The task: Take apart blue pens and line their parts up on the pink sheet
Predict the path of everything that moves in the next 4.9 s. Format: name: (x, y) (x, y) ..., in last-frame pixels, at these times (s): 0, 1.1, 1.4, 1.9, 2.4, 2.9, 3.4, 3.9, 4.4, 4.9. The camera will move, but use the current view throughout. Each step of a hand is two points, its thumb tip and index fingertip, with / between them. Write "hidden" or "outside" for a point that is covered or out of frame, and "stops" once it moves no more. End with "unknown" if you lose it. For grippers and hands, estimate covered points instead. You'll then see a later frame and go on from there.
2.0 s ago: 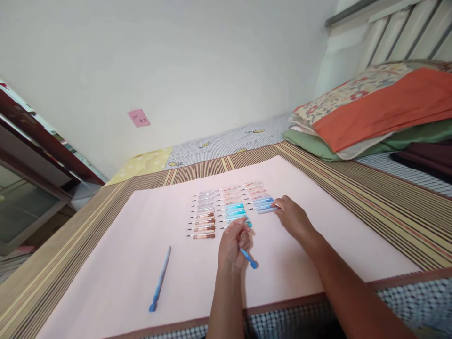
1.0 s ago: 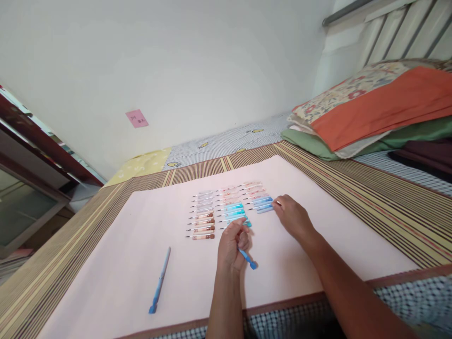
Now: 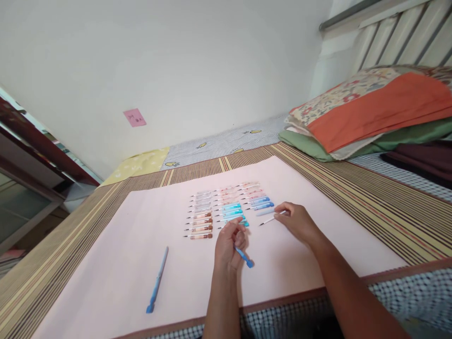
white pen refill: (271, 219) (264, 216) (263, 216) (261, 215) stops
right hand: (276, 214)/(275, 212) (278, 213)/(276, 218) (275, 212)/(275, 216) (270, 212)/(272, 214) (283, 210)/(278, 210) (273, 212)/(276, 211) (272, 212)/(275, 214) (268, 215)/(268, 218) (267, 215)/(267, 216) (272, 214)/(270, 216)

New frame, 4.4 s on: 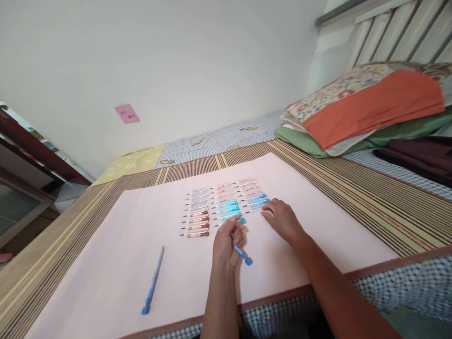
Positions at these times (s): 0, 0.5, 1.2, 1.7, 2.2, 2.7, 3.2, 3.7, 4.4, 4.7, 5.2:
blue pen barrel with shaped end: (243, 255) (242, 254) (228, 240) (250, 220) (249, 217) (247, 215) (251, 216) (266, 212) (262, 211) stops
left hand: (238, 217)/(240, 218) (236, 217)/(239, 217) (207, 212)/(221, 209) (229, 214)/(233, 214) (239, 216)/(236, 215) (236, 216)/(234, 214) (241, 218)/(238, 215) (235, 215)/(234, 214) (235, 215)/(236, 215) stops
right hand: (264, 212)/(264, 212) (269, 211)/(266, 213) (234, 249)/(235, 245) (250, 222)/(251, 221) (252, 219)/(253, 218) (257, 216)/(253, 214) (254, 217)/(249, 214) (270, 211)/(265, 212) (267, 210)/(264, 212) stops

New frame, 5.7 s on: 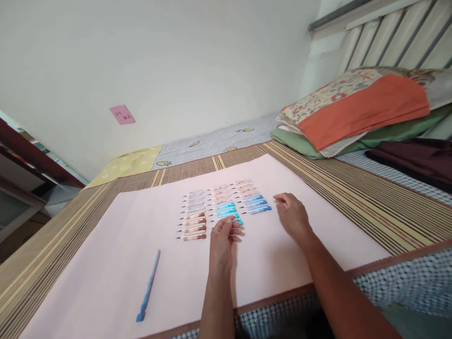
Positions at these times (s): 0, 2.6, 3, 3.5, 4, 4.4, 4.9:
right hand: (278, 202)/(273, 199) outside outside outside outside outside outside

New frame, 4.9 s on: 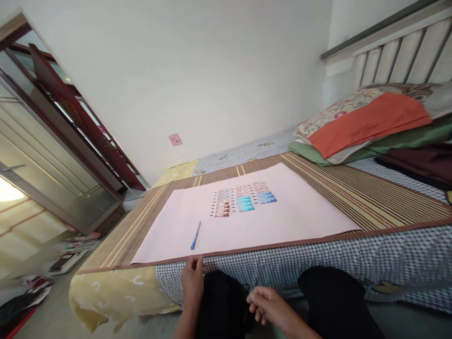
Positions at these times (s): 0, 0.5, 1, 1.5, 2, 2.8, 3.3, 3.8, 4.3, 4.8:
blue pen barrel with shaped end: (194, 242) (196, 238) (212, 246) (244, 236) (262, 211) (262, 217) (257, 214) (261, 213) stops
translucent pen front tube: (199, 227) (199, 227) (209, 225) (240, 208) (256, 189) (250, 206) stops
left hand: (203, 254)/(203, 265) (196, 240)/(194, 241) (213, 242)/(215, 247) (245, 233)/(245, 237) (262, 208)/(257, 212) (246, 200)/(251, 202) (245, 199)/(243, 209) (248, 200)/(248, 209) stops
right hand: (247, 292)/(249, 302) (245, 295)/(248, 303) (250, 284)/(251, 295) (264, 253)/(258, 261) (258, 198)/(255, 206) (256, 208)/(255, 220) (253, 212)/(253, 220) (254, 213)/(255, 218) (256, 213)/(258, 218) (256, 213)/(259, 218)

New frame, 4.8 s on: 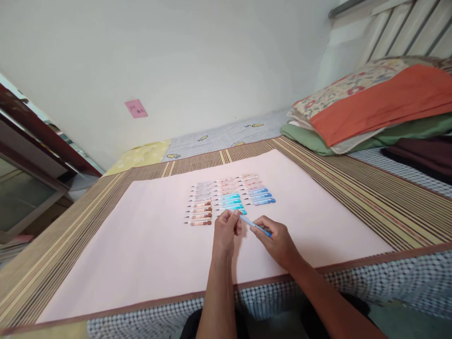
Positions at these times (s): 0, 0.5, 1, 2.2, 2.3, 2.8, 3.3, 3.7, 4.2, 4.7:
blue pen barrel with shaped end: (262, 230) (262, 230) (265, 228) (239, 225) (238, 224) (239, 231) (240, 231) (248, 235) (228, 225) (228, 225)
translucent pen front tube: (244, 218) (236, 215) (227, 214) hidden hidden (250, 212) (249, 209) (254, 217) (267, 205) (263, 207)
white pen refill: hidden (245, 221) (241, 220) (247, 219) (250, 218) (264, 210) (285, 210) (281, 205) (276, 200) (271, 203)
left hand: (240, 208)/(239, 219) (236, 207)/(234, 218) (229, 206)/(227, 218) (232, 209)/(236, 212) (234, 207)/(236, 213) (245, 210)/(240, 220) (245, 210)/(244, 209) (254, 214)/(252, 214) (235, 207)/(234, 209) (233, 208)/(233, 209)
right hand: (251, 227)/(255, 233) (252, 226)/(255, 232) (254, 224)/(252, 227) (240, 224)/(239, 221) (236, 225)/(235, 224) (258, 208)/(257, 208) (296, 197)/(287, 202) (260, 216)/(253, 212) (277, 204)/(272, 203) (271, 207)/(267, 207)

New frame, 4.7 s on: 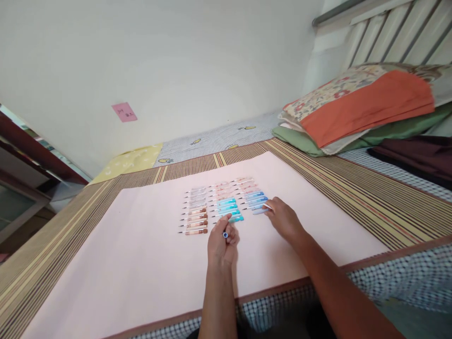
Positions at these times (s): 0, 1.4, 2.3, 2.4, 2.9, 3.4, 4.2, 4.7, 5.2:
blue pen barrel with shaped end: (226, 234) (227, 234) (226, 234) (227, 233) (228, 234) (228, 233) (240, 223) (246, 226) (262, 216)
white pen refill: (268, 206) hidden (262, 212) (262, 212) (260, 212) (254, 214) stops

